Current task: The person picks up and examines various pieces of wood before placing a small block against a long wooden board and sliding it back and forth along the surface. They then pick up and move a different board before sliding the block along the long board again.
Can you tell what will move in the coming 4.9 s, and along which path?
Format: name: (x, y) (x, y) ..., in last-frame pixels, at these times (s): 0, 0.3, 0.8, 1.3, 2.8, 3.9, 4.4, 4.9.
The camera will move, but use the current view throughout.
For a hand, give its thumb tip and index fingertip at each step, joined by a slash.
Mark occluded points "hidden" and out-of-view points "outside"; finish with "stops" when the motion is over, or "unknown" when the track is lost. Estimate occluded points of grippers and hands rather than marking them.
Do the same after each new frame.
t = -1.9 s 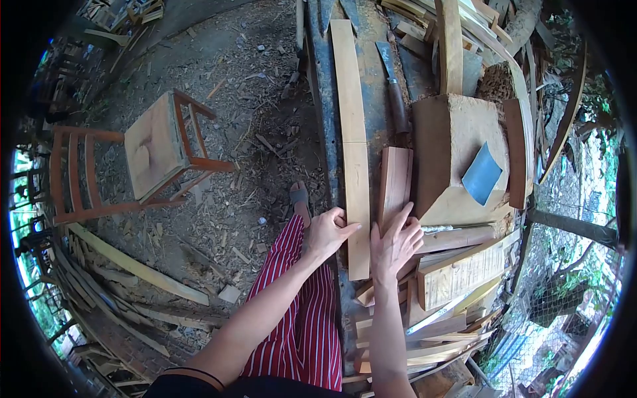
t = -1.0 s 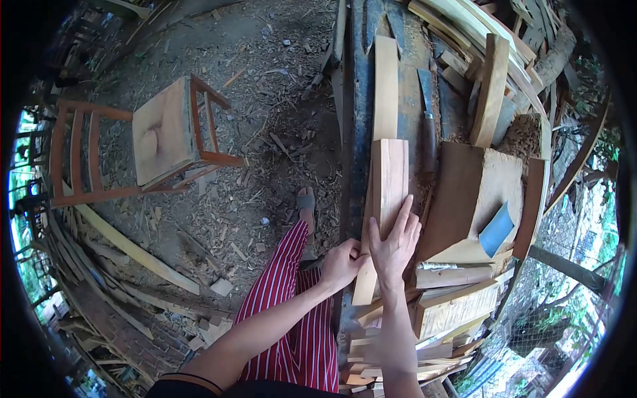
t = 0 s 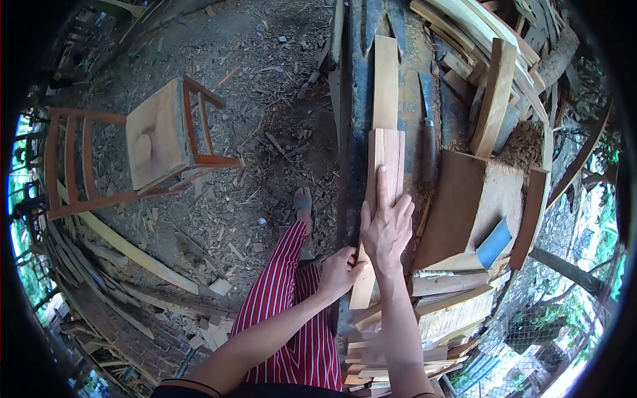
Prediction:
long pale wooden board: (386, 119) (377, 198) (379, 194) (386, 121) (379, 195) (383, 157) (377, 187) (382, 192)
small reddish wooden block: (385, 184) (388, 108) (392, 116) (383, 185) (385, 107) (380, 225) (385, 95) (401, 122)
left hand: (361, 262)/(357, 257) (365, 263)/(357, 259) (363, 261)/(358, 258) (367, 274)/(356, 255) (368, 275)/(356, 254) (368, 279)/(359, 258) (374, 285)/(358, 257) (371, 281)/(358, 255)
right hand: (370, 207)/(384, 169) (376, 134)/(386, 92) (382, 130)/(391, 93) (371, 207)/(381, 169) (376, 129)/(381, 88) (371, 246)/(379, 213) (376, 118)/(382, 77) (389, 130)/(413, 95)

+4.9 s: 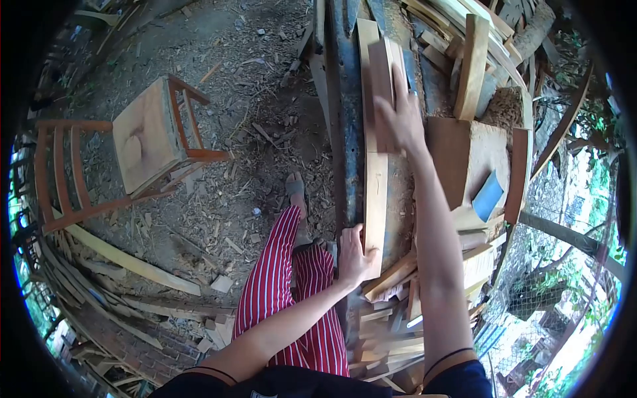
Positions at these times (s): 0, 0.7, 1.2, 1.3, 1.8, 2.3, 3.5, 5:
long pale wooden board: (375, 161) (372, 124) (373, 138) (373, 134) (370, 90) (371, 141) (366, 144) (387, 180)
small reddish wooden block: (388, 92) (377, 189) (377, 44) (378, 29) (378, 149) (379, 204) (398, 167) (410, 219)
left hand: (375, 248)/(360, 224) (370, 253)/(357, 231) (373, 257)/(357, 234) (374, 257)/(356, 234) (371, 256)/(357, 229) (367, 267)/(355, 230) (370, 268)/(359, 233) (327, 197)/(329, 171)
right hand: (378, 100)/(396, 67) (365, 204)/(378, 170) (366, 50)/(379, 22) (366, 33)/(379, 8) (372, 167)/(377, 132) (368, 218)/(379, 187) (383, 190)/(401, 158) (379, 297)/(410, 278)

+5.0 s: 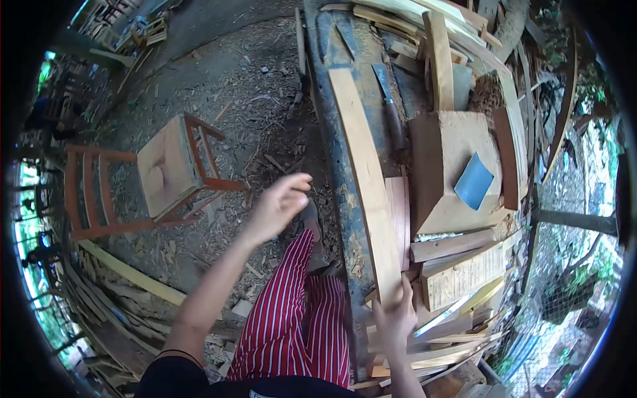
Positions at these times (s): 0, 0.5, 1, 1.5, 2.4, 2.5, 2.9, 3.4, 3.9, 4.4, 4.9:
long pale wooden board: (370, 184) (360, 151) (352, 159) (353, 159) (363, 152) (362, 152) (363, 146) (371, 180) (359, 155) (366, 199) (361, 147)
small reddish wooden block: (399, 219) (399, 219) (399, 219) (395, 212) (372, 204) (370, 201) (368, 184) (347, 84) (347, 79) (359, 123) (344, 51)
left hand: (306, 199)/(308, 177) (362, 231)/(362, 233) (344, 258)/(352, 261) (354, 269)/(359, 264) (365, 264)/(362, 264) (366, 264)/(361, 265) (366, 263)/(361, 265) (365, 271)/(359, 278) (370, 206)/(325, 178) (367, 209)/(329, 184) (365, 208)/(330, 183)
right hand: (374, 300)/(405, 278) (362, 238)/(382, 206) (357, 244)/(369, 217) (387, 233)/(405, 202) (360, 225)/(391, 195) (361, 219)/(390, 189) (355, 194)/(367, 161) (338, 93)/(341, 62) (342, 85)/(346, 55) (349, 130)/(348, 96) (333, 47)/(336, 26)

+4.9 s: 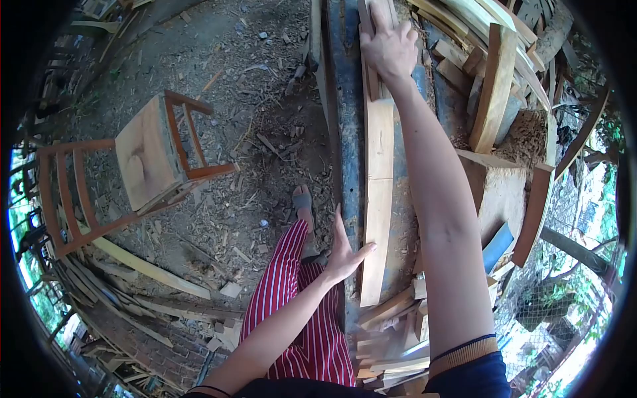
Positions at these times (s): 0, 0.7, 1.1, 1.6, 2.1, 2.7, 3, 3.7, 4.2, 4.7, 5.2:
long pale wooden board: (379, 169) (377, 220) (382, 158) (374, 97) (380, 160) (383, 228) (395, 265) outside (262, 394) (213, 351) (338, 387)
small reddish wooden block: (378, 42) (383, 133) (380, 35) (380, 161) (382, 26) (409, 219) stops
left hand: (375, 244)/(337, 207) (375, 247)/(338, 209) (376, 247)/(335, 210) (376, 247)/(338, 207) (375, 247)/(336, 208) (345, 246)/(327, 218) (309, 295)/(299, 273) (329, 343)/(329, 323) (250, 302)/(295, 295) (273, 280)/(246, 265) (361, 307)/(343, 290)
right hand: (366, 35)/(375, 6) (373, 141)/(380, 98) (372, 27)/outside (370, 170)/(371, 129) (373, 15)/outside (357, 284)/(377, 268) (361, 293)/(393, 278) (354, 372)/(373, 352) (333, 387)/(347, 371) (304, 376)/(321, 370) (351, 386)/(362, 383)

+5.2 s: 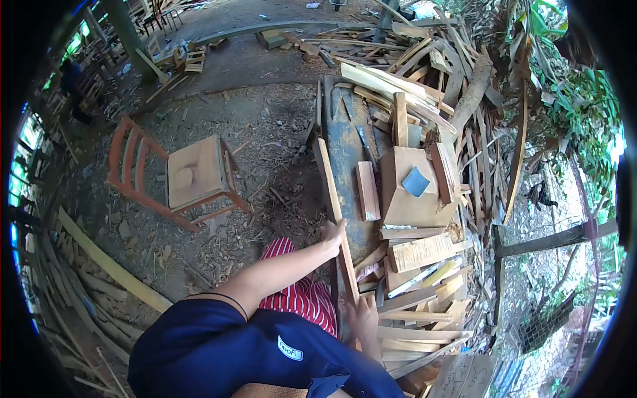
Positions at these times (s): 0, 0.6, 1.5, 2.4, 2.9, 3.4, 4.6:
long pale wooden board: (336, 217) (348, 148) (348, 152) (343, 120) stops
small reddish wooden block: (367, 191) (367, 191) (366, 187) (348, 160) (344, 102) (348, 139) (343, 96)
left hand: (345, 223)/(334, 225) (350, 199)/(341, 185) (343, 211)/(334, 204) (350, 164)/(335, 155) (347, 97)/(334, 93) (351, 143)/(336, 132) (346, 93)/(332, 89)
right hand: (349, 303)/(359, 302) (348, 227)/(354, 227) (360, 205)/(378, 184) (344, 177)/(348, 168) (339, 112)/(344, 100) (343, 157)/(349, 144) (338, 103)/(342, 91)

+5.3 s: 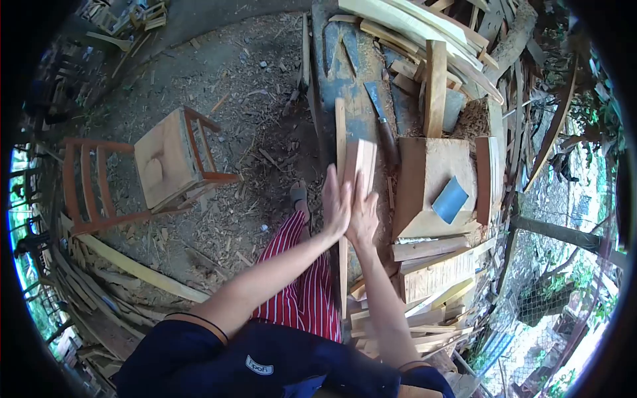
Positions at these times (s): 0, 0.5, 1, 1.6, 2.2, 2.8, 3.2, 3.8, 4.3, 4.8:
long pale wooden board: (341, 179) (341, 208) (348, 133) (347, 145) (345, 142) (348, 165) stops
small reddish wooden block: (361, 179) (382, 222) (382, 222) (383, 212) (379, 212) (351, 211) (345, 112) (349, 70) (349, 230) (354, 87)
left hand: (348, 184)/(330, 167) (345, 229)/(332, 210) (352, 152)/(341, 124) (341, 210)/(324, 188) (351, 223)/(336, 192) (351, 212)/(331, 194) (355, 119)/(326, 98) (354, 52)/(331, 43) (353, 246)/(330, 218) (356, 88)/(333, 69)
right hand: (343, 202)/(364, 175) (344, 268)/(359, 248) (345, 226)/(352, 225) (373, 230)/(385, 209) (363, 225)/(394, 207) (340, 234)/(352, 208) (340, 135)/(347, 107) (339, 78)/(350, 59) (342, 253)/(348, 230) (346, 108)/(352, 91)

